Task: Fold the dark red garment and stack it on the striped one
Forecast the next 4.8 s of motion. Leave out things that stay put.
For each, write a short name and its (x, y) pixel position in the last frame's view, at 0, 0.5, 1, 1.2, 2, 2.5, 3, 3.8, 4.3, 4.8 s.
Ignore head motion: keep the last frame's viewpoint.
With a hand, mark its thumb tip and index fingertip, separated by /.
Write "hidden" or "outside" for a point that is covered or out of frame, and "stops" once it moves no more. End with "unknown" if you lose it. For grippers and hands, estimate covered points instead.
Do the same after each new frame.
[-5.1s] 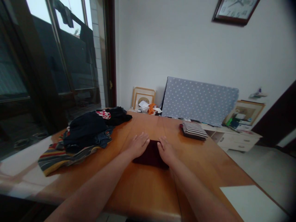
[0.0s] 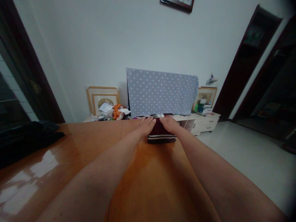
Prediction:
right hand: (160, 122)/(160, 123) (161, 125)/(159, 123) (167, 126)/(166, 123) (159, 154)/(156, 153) outside/(135, 211) outside/(135, 211) outside outside (178, 146)/(177, 149) (176, 129)/(178, 130)

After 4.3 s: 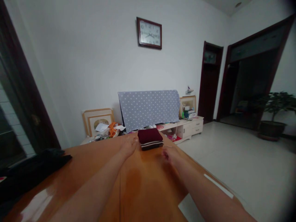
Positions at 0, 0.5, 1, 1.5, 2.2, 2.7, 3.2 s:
left hand: (136, 140)/(137, 138) (148, 135)/(146, 132) (151, 138)/(146, 134) (151, 147)/(147, 133) (151, 146)/(147, 133) (153, 142)/(151, 132) (147, 131)/(146, 130)
right hand: (162, 147)/(162, 149) (161, 135)/(163, 136) (161, 137)/(162, 136) unknown

